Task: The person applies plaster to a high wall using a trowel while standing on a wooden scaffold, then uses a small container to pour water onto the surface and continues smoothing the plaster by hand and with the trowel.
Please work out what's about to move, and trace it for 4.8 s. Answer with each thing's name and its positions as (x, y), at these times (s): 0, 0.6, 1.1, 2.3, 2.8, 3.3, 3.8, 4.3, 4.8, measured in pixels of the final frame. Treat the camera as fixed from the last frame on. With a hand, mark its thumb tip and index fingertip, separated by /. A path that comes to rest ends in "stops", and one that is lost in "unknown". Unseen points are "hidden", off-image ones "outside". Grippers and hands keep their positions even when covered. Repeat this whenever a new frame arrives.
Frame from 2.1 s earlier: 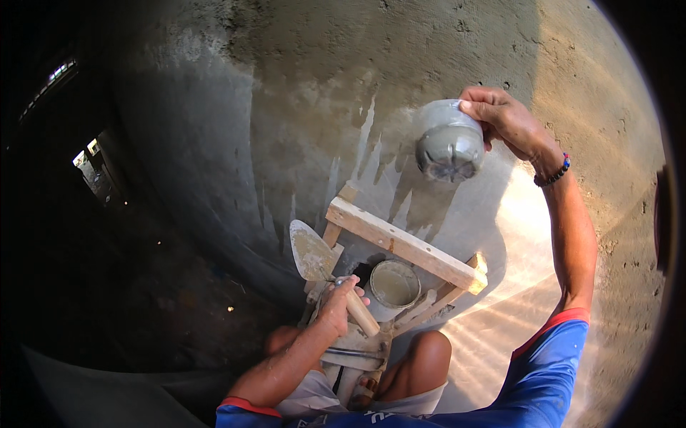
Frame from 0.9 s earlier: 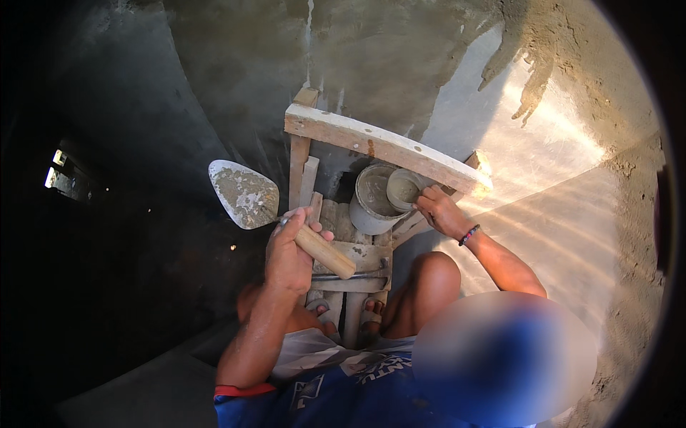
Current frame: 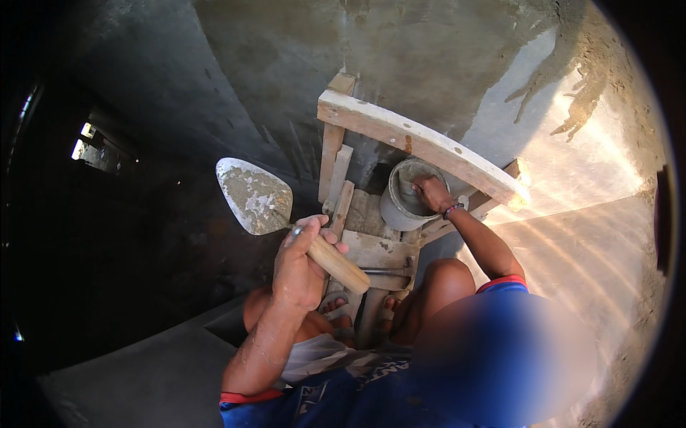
steel trowel with wooden handle: (282, 219) (300, 214) (314, 205) (306, 202) (314, 201) (316, 204) (326, 203) (373, 186) (381, 198)
cut plastic bottle cup: (414, 186) (427, 198) (633, 138) hidden hidden hidden (614, 223) (435, 234) (435, 230)
left hand: (312, 221)/(323, 220) (330, 217)/(341, 220) (338, 209)/(346, 213) (332, 208)/(342, 212) (341, 211)/(350, 215) (341, 211)/(350, 214) (357, 217)/(362, 217) (420, 229)/(414, 208) (412, 235)/(415, 216)
right hand: (414, 189)/(417, 188) (439, 214)/(445, 214) unknown

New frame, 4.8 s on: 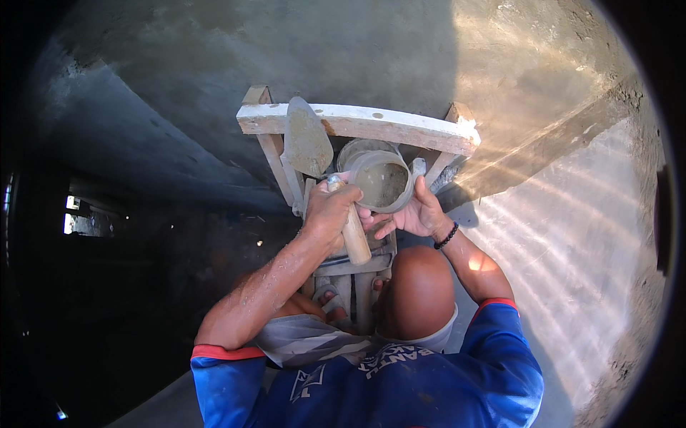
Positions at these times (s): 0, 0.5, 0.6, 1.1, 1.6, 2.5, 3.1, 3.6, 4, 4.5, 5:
steel trowel with wooden handle: (320, 171) (272, 203) (261, 212) (262, 215) (262, 218) (268, 211) (277, 200) (269, 208) (278, 211) stops
cut plastic bottle cup: (379, 182) (391, 171) (383, 164) (366, 166) (364, 161) (369, 168) (366, 161) (361, 166) (366, 166) stops
left hand: (358, 192)/(357, 177) (306, 208)/(305, 199) (296, 212)/(296, 205) (298, 218)/(299, 209) (297, 221)/(298, 214) (304, 216)/(306, 207) (319, 208)/(320, 202) (315, 214)/(318, 206) (320, 215)/(324, 207) (321, 210)/(323, 203) (321, 216)/(323, 208)
right hand: (422, 175)/(375, 175) (402, 165)/(391, 162) (384, 160)/(393, 145) (368, 173)/(367, 148) (363, 168)/(367, 142) (372, 181)/(364, 161) (371, 177)/(361, 157) (361, 178)/(364, 153) (366, 181)/(366, 153) (368, 178)/(370, 150) (370, 161)/(378, 147)

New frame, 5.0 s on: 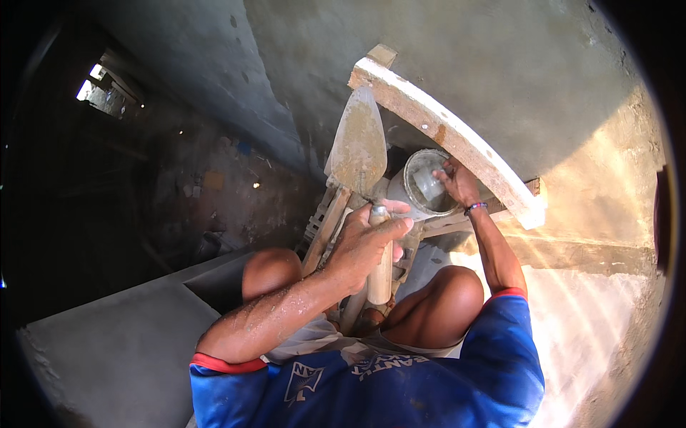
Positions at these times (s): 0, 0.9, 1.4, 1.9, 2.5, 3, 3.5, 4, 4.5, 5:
steel trowel with wooden handle: (362, 186) (349, 182) (366, 186) (358, 185) (374, 182) (375, 180) (370, 178) (371, 178) (371, 178) (357, 178)
right hand: (436, 175)/(449, 166) (428, 185)/(427, 183) (447, 170)/(444, 179) (446, 175)/(446, 182) (430, 188)/(426, 167) (420, 176)/(426, 177) (411, 178)/(417, 174) (414, 184)/(419, 170) (419, 172)/(423, 165) (416, 168)/(421, 164)

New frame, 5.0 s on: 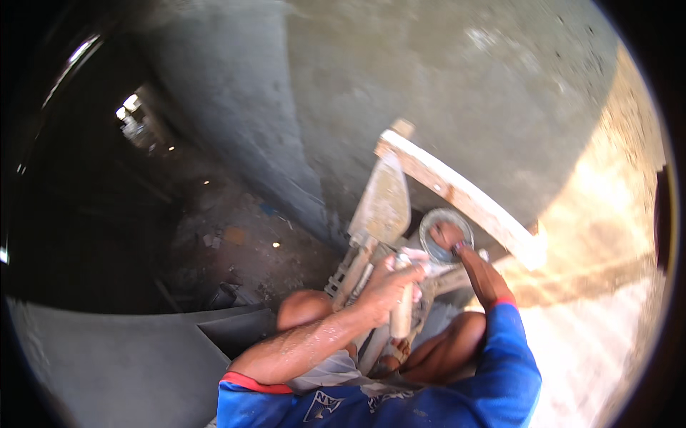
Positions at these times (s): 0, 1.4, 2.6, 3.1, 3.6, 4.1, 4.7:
steel trowel with wooden handle: (386, 235) (389, 239) (377, 282) (399, 292) (403, 289) (402, 291) (396, 291)
small white bucket with handle: (443, 236) (443, 236) (434, 243) (439, 246) (447, 248) (437, 242) (377, 261)
left hand: (429, 269)/(428, 259) (426, 270)/(423, 261) (366, 299)/(363, 288) (390, 301)/(392, 290) (396, 300)/(397, 286) (401, 293)/(401, 281) (380, 268)/(351, 258)
right hand: (432, 231)/(437, 228) (441, 239)/(443, 225) (451, 240)/(454, 226) (467, 257)/(464, 265) (472, 263)/(471, 256) (475, 251)/(474, 240) (427, 245)/(415, 228)

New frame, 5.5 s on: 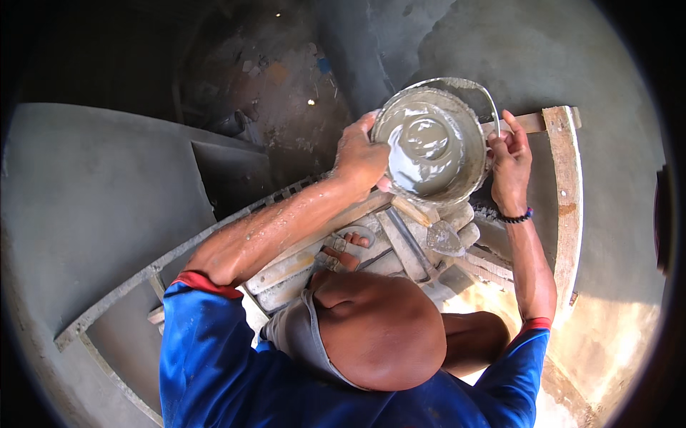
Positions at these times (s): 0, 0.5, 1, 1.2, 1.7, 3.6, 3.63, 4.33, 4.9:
small white bucket with handle: (428, 147) (341, 151) (308, 153) (305, 157) (285, 182) (178, 249) (174, 251) (169, 239) (182, 240)
left hand: (385, 150)/(387, 121) (314, 166)/(306, 140) (327, 162)/(326, 165) (322, 159)/(322, 166) (261, 173)/(252, 193) (145, 266)/(151, 268) (141, 268)/(148, 271) (127, 264)/(134, 264) (135, 260)/(144, 262)
right hand: (494, 135)/(498, 114) (371, 137)/(357, 118) (329, 130)/(312, 120) (410, 101)/(384, 74) outside (310, 244)/(309, 229) (310, 244)/(308, 230) (302, 243)/(307, 227) (302, 245)/(304, 232)

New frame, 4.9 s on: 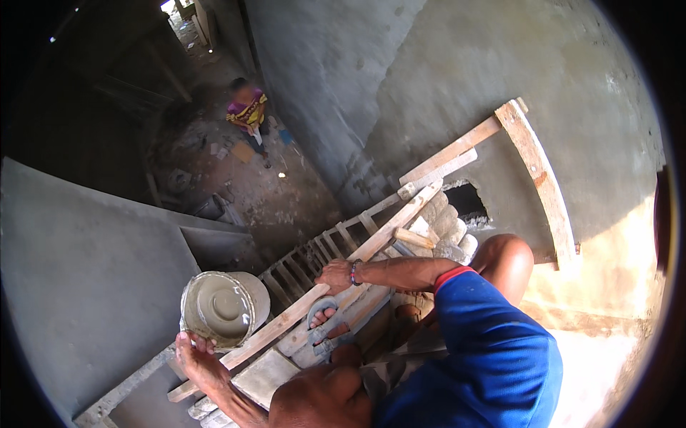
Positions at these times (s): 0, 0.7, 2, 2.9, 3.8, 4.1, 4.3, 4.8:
small white bucket with handle: (224, 307) (220, 302) (210, 304) (207, 290) (276, 258) (293, 258) (302, 251) (298, 255)
long notched wooden stick: (316, 296) (317, 302) (287, 344) (442, 281) (491, 225) (472, 211) (444, 208) (441, 195)
left hand: (178, 334)/(187, 336) (177, 325)/(184, 324) (172, 310)/(179, 316) (178, 281)/(181, 290) (279, 256)/(276, 254) (297, 255)/(294, 252) (307, 250)/(305, 249) (311, 248)/(309, 246)
right hand: (328, 296)/(326, 285) (335, 302)/(329, 287) (306, 298)/(290, 291) (531, 274)/(492, 241) (578, 247)/(571, 211) (536, 231)/(533, 196) (490, 220)/(494, 180) (488, 219)/(491, 169)

